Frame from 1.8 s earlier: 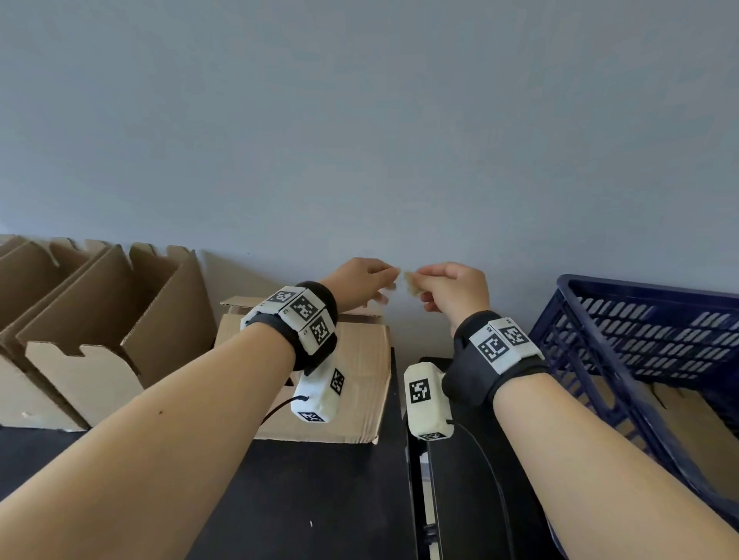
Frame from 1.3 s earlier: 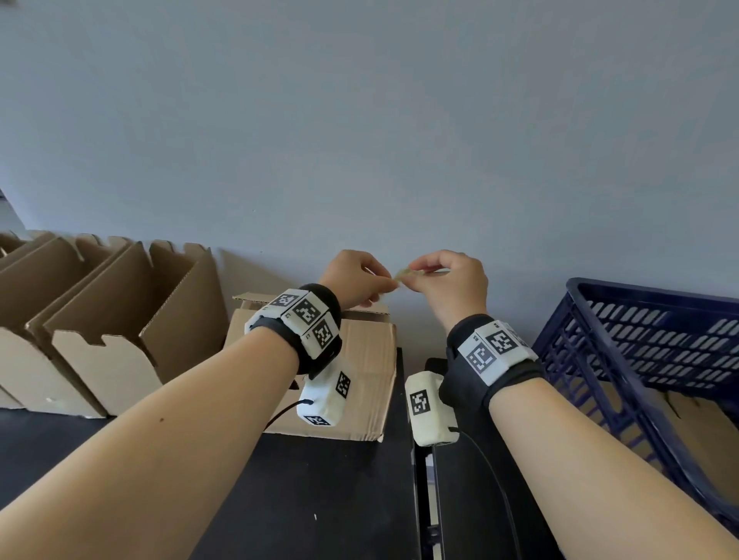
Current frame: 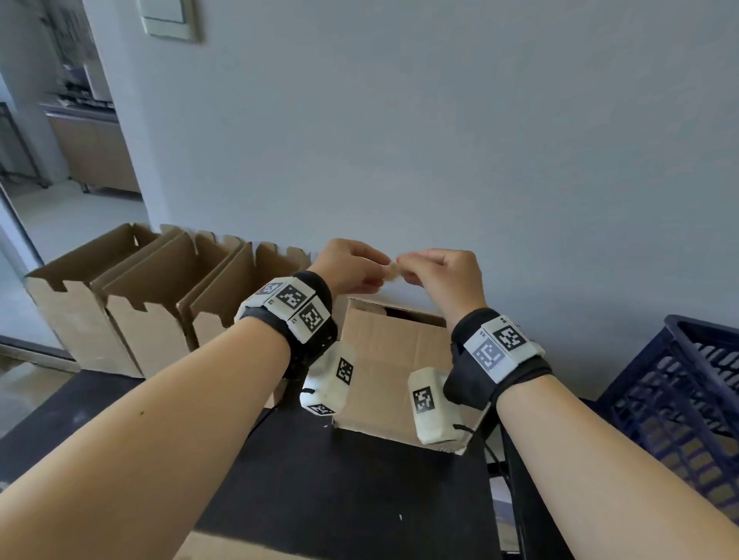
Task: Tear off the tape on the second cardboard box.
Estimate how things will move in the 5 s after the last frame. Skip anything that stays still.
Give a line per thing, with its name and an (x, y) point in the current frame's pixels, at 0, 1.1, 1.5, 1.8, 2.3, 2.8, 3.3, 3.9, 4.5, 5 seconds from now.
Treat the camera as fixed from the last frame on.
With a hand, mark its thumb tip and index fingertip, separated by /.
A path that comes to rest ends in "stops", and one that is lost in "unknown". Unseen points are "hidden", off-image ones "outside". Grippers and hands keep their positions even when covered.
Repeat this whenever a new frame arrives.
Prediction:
small scrap of clear tape: (393, 271) (213, 413) (221, 438) (226, 450) (209, 432) (167, 407) (209, 438) hidden hidden hidden
crumpled ball of tape: hidden (221, 453) (221, 453) (221, 453) (221, 453) (221, 453) (213, 456) (182, 421) (125, 410) (126, 408)
left hand: (388, 273)/(388, 266) (207, 404)/(206, 406) (212, 438)/(213, 435) (222, 444)/(222, 446) (207, 419)/(207, 416) (144, 398)/(150, 399) (189, 408)/(190, 412) (190, 400)/(188, 411) (125, 395)/(123, 394) (145, 261)/(149, 275)
right hand: (399, 261)/(397, 268) (226, 408)/(221, 397) (224, 441)/(223, 433) (229, 451)/(225, 451) (218, 434)/(209, 432) (177, 409)/(167, 401) (215, 443)/(213, 431) (187, 419)/(184, 409) (146, 400)/(136, 401) (208, 322)/(193, 325)

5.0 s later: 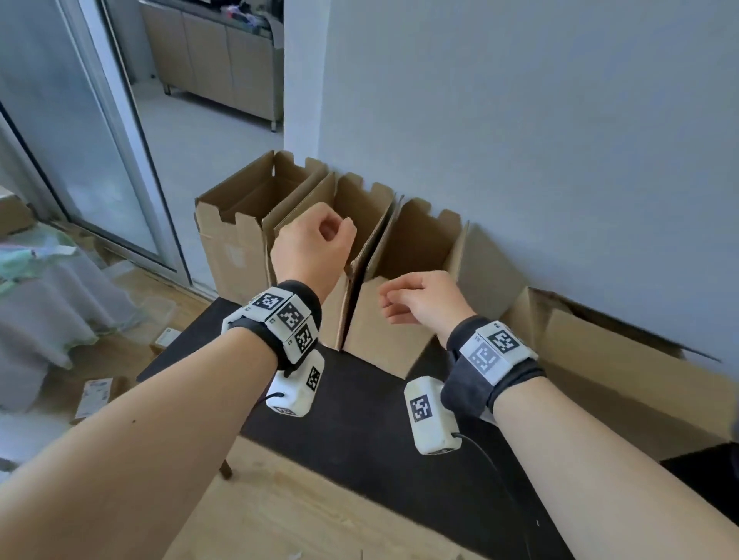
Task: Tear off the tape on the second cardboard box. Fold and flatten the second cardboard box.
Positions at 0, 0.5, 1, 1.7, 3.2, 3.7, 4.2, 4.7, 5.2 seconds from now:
left hand: (347, 216)/(346, 233) (574, 277)/(548, 259) (582, 315)/(548, 290) (581, 272)/(561, 289) (562, 320)/(537, 287) (562, 317)/(563, 286) (628, 311)/(577, 323) (554, 355)/(528, 341) (549, 377)/(527, 342)
right hand: (392, 293)/(379, 295) (669, 308)/(647, 298) (717, 351)/(706, 369) (709, 388)/outside outside/(736, 413) outside/(728, 410) outside/(718, 396) (667, 432)/(637, 384) (587, 428)/(584, 394)

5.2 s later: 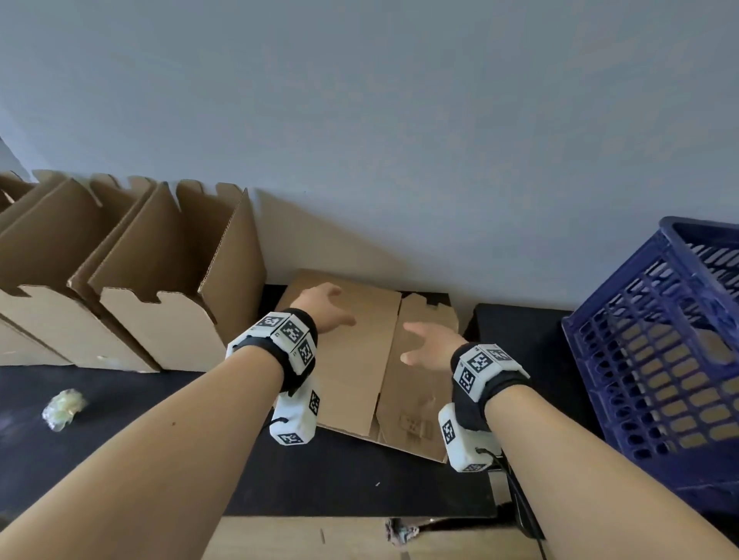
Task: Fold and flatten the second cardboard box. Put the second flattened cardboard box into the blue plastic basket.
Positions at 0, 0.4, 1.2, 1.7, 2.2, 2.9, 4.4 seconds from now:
brown cardboard box with small printed mark: (364, 360) (364, 360) (364, 360) (364, 360) (364, 360) (364, 360) outside
left hand: (357, 321)/(340, 292) (342, 341)/(325, 310) (332, 367)/(314, 329) (339, 380)/(322, 324) (331, 368)/(284, 320) (332, 304)/(300, 295) outside
right hand: (403, 356)/(405, 323) (377, 369)/(391, 328) (393, 384)/(388, 330) (402, 379)/(402, 335) (434, 379)/(452, 337) (527, 346)/(533, 317) outside

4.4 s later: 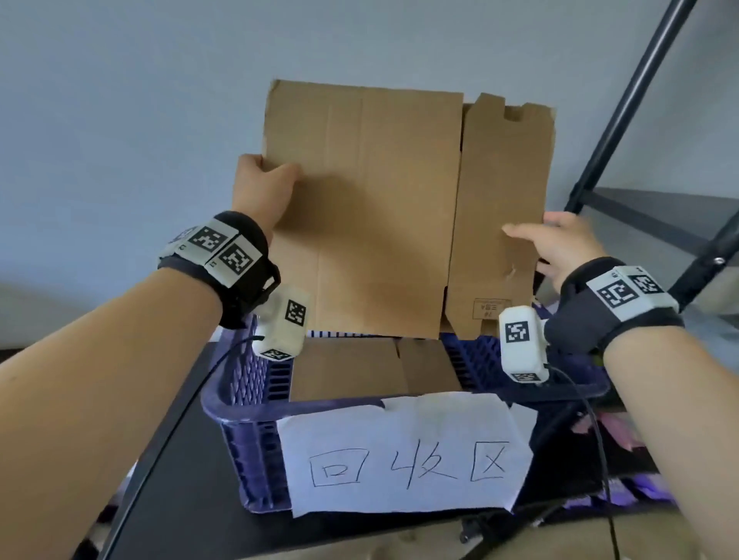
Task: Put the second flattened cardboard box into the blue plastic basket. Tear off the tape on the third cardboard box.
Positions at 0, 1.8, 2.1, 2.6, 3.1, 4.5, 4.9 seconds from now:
brown cardboard box with small printed mark: (402, 210) (377, 382) (371, 371) (371, 371) (371, 371) hidden hidden
left hand: (299, 170)/(281, 165) (317, 366)/(296, 358) (323, 332)/(301, 324) (371, 211)/(353, 184) (234, 225)/(223, 189) outside outside
right hand: (500, 228)/(524, 222) (442, 371)/(460, 360) (437, 326)/(442, 326) (408, 226)/(403, 220) (290, 231)/(286, 218) outside outside

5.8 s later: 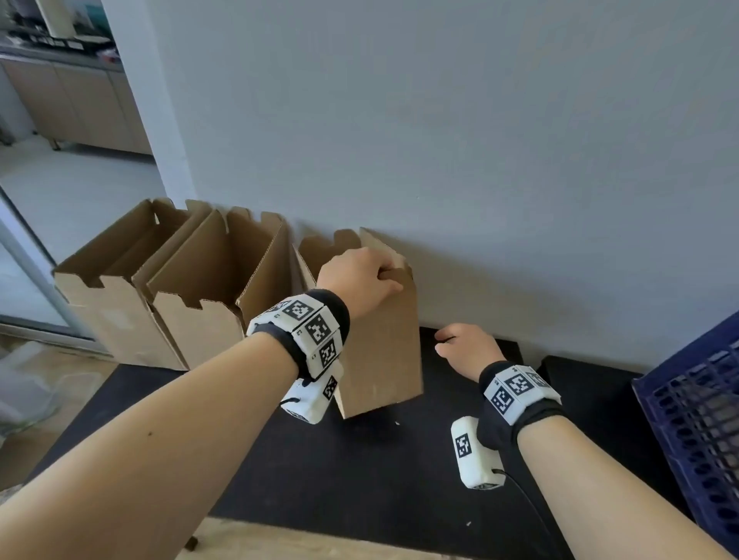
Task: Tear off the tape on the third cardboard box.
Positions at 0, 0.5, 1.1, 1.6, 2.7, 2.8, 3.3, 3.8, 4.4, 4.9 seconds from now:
brown cardboard box with notched flaps: (364, 323) (419, 331) (385, 366) stops
left hand: (398, 281)/(384, 285) (375, 259)/(374, 265) (391, 280)/(383, 255) (411, 304)/(399, 281) (409, 306)/(399, 282) stops
right hand: (440, 344)/(432, 335) (500, 292)/(500, 287) (446, 307)/(434, 299) (441, 309)/(433, 305) (433, 319)/(435, 324) (435, 317)/(434, 321) (439, 319)/(417, 307) (432, 323)/(427, 322) (425, 328)/(418, 312) (434, 310)/(425, 315)

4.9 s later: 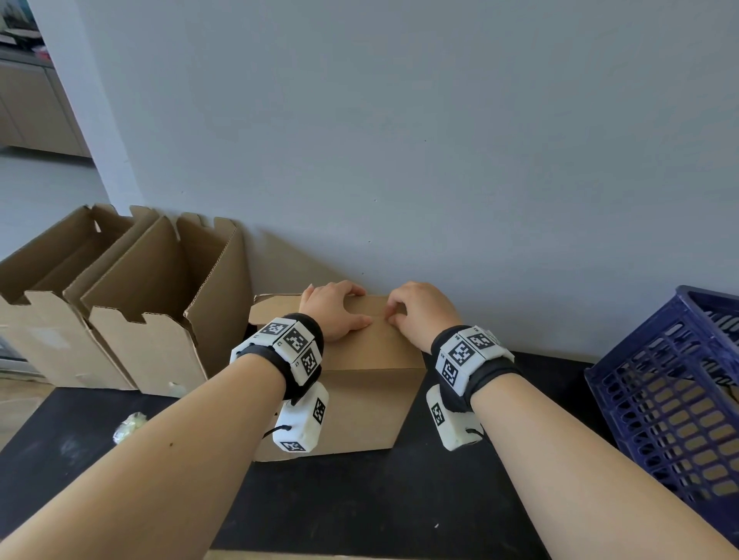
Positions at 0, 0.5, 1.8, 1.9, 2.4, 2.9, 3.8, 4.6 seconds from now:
brown cardboard box with notched flaps: (346, 374) (346, 374) (346, 374) (346, 374) (346, 374) (346, 374) (354, 360) (376, 343)
strip of clear tape: (391, 326) (391, 326) (391, 326) (391, 326) (382, 322) (413, 322) (421, 301) (405, 263)
left hand: (370, 314)/(362, 289) (370, 313)/(362, 288) (368, 311)/(361, 286) (369, 311)/(362, 286) (369, 313)/(361, 288) (370, 312)/(363, 289) (368, 292)/(361, 274) (410, 284)/(392, 249)
right hand: (394, 312)/(386, 317) (397, 312)/(384, 304) (381, 321)/(385, 303) (385, 320)/(378, 304) (380, 321)/(392, 321) (432, 323)/(407, 318) (421, 290)/(423, 291) (406, 248)/(405, 251)

